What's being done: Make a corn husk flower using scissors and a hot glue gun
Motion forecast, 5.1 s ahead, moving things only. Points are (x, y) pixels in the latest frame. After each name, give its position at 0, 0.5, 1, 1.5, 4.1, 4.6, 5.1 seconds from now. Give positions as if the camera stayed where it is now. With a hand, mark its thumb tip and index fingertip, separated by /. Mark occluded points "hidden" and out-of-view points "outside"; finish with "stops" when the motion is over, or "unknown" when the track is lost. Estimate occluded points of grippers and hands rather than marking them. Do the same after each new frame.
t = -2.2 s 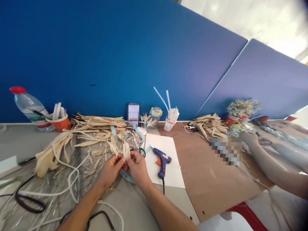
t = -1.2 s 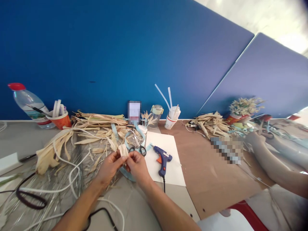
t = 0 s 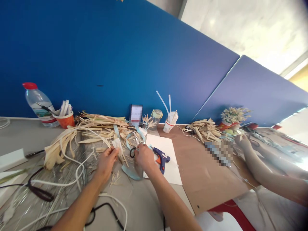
black-handled scissors: (135, 150) (133, 151) (138, 152) (136, 155) (143, 144) (136, 147) (136, 150)
pale corn husk piece: (116, 145) (116, 146) (116, 146) (116, 146) (121, 148) (121, 148) (129, 148)
light blue ribbon: (130, 174) (130, 174) (130, 174) (129, 173) (116, 182) stops
left hand: (121, 148)/(117, 153) (119, 148)/(117, 153) (119, 148)/(117, 151) (119, 148)/(116, 153) (123, 147)/(121, 153) (123, 148)/(121, 154) (127, 153)/(127, 156)
right hand: (136, 151)/(138, 148) (135, 152)/(139, 147) (139, 155)/(145, 148) (141, 160)/(135, 152) (141, 145)/(138, 141) (130, 152)/(133, 144) (132, 153)/(134, 147)

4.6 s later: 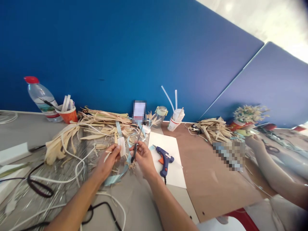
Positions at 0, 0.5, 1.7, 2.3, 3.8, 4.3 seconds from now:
black-handled scissors: (136, 148) (136, 150) (126, 160) (123, 161) stops
pale corn husk piece: (121, 146) (130, 147) (118, 140) (117, 140) stops
left hand: (124, 147)/(121, 152) (128, 151)/(128, 154) (121, 146)/(119, 148) (120, 147)/(117, 149) stops
right hand: (131, 152)/(134, 143) (132, 152)/(136, 145) (126, 163)/(126, 152) (123, 168)/(122, 158) (123, 164)/(121, 158) (124, 165)/(121, 157)

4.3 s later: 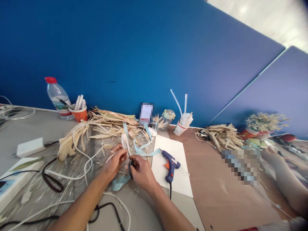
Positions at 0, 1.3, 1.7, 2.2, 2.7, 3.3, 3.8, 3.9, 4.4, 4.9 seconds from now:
black-handled scissors: (130, 161) (133, 158) (133, 158) (137, 155) (134, 157) (135, 155) (136, 155) (136, 156) (148, 148) (144, 151)
pale corn husk piece: (125, 143) (131, 146) (131, 146) (133, 146) (128, 147) (130, 146) (131, 145) (131, 145) (132, 148) (138, 156)
left hand: (127, 149)/(126, 152) (132, 154)/(130, 156) (133, 153)/(131, 155) (132, 149)/(132, 152) (132, 149)/(128, 155) (136, 151)/(133, 156) (136, 152)/(132, 158) (137, 154)/(132, 160) (136, 151)/(136, 157) (140, 160)/(138, 164)
right hand: (130, 166)/(128, 158) (131, 163)/(130, 155) (132, 162)/(130, 154) (139, 159)/(138, 150) (136, 157)/(135, 148) (136, 158)/(136, 149) (137, 159)/(137, 150) (137, 159)/(137, 149) (143, 149)/(144, 143) (139, 154)/(141, 144)

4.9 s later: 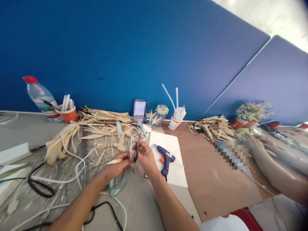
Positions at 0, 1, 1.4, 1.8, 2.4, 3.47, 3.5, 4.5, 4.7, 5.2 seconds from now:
black-handled scissors: (137, 148) (146, 143) (131, 152) (129, 155) (127, 154) (144, 140) (145, 140) (143, 143) (140, 145) (139, 146)
pale corn husk piece: (131, 154) (127, 144) (123, 142) (123, 142) (124, 144) (128, 148) (129, 149) stops
left hand: (134, 158)/(132, 162) (126, 148)/(123, 155) (123, 146)/(120, 154) (124, 147)/(121, 152) (125, 147)/(121, 155) (128, 150)/(126, 156) (129, 151)/(127, 156) (126, 150)/(125, 155) stops
right hand: (131, 152)/(134, 141) (142, 145)/(143, 140) (128, 155)/(129, 147) (126, 159)/(126, 150) (124, 158)/(123, 150) (135, 150)/(139, 140) (136, 149)/(139, 140) (136, 150)/(139, 142) stops

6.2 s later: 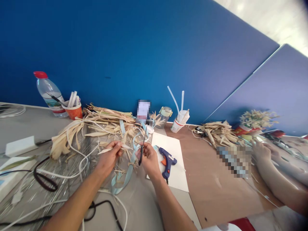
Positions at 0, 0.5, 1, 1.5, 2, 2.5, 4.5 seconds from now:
black-handled scissors: (142, 148) (134, 157) (132, 158) (133, 158) (133, 161) (139, 158) hidden
pale corn husk piece: (125, 147) (121, 145) (122, 145) (122, 147) (121, 147) (122, 147) (123, 156)
left hand: (123, 143)/(122, 146) (118, 141)/(118, 144) (118, 143)/(118, 146) (119, 144)/(119, 147) (118, 142)/(119, 146) (119, 141)/(119, 147) (134, 167)/(134, 167)
right hand: (137, 152)/(139, 145) (133, 163)/(133, 154) (133, 164)/(134, 157) (138, 164)/(136, 161) (136, 165)/(139, 168) (138, 158)/(138, 156) (128, 161)/(122, 164)

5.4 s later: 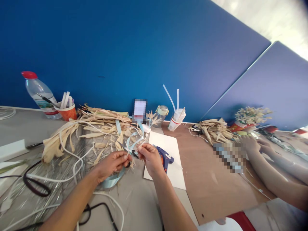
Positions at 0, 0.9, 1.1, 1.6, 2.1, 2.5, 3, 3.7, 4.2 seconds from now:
pale corn husk piece: (132, 148) (131, 152) (131, 152) (132, 154) stops
left hand: (130, 156)/(131, 161) (131, 156)/(128, 159) (130, 156)/(128, 159) (131, 158)/(128, 160) (131, 161)/(127, 161) (130, 160)/(126, 160) (128, 158)/(127, 160) (128, 163)/(127, 162) (127, 162)/(125, 161)
right hand: (138, 147)/(138, 150) (133, 152)/(134, 157) (135, 152)/(135, 156) (136, 151)/(138, 155) (138, 152)/(140, 153) (138, 151)/(140, 154) (138, 149)/(140, 152) (136, 151)/(137, 155) (135, 151)/(137, 156)

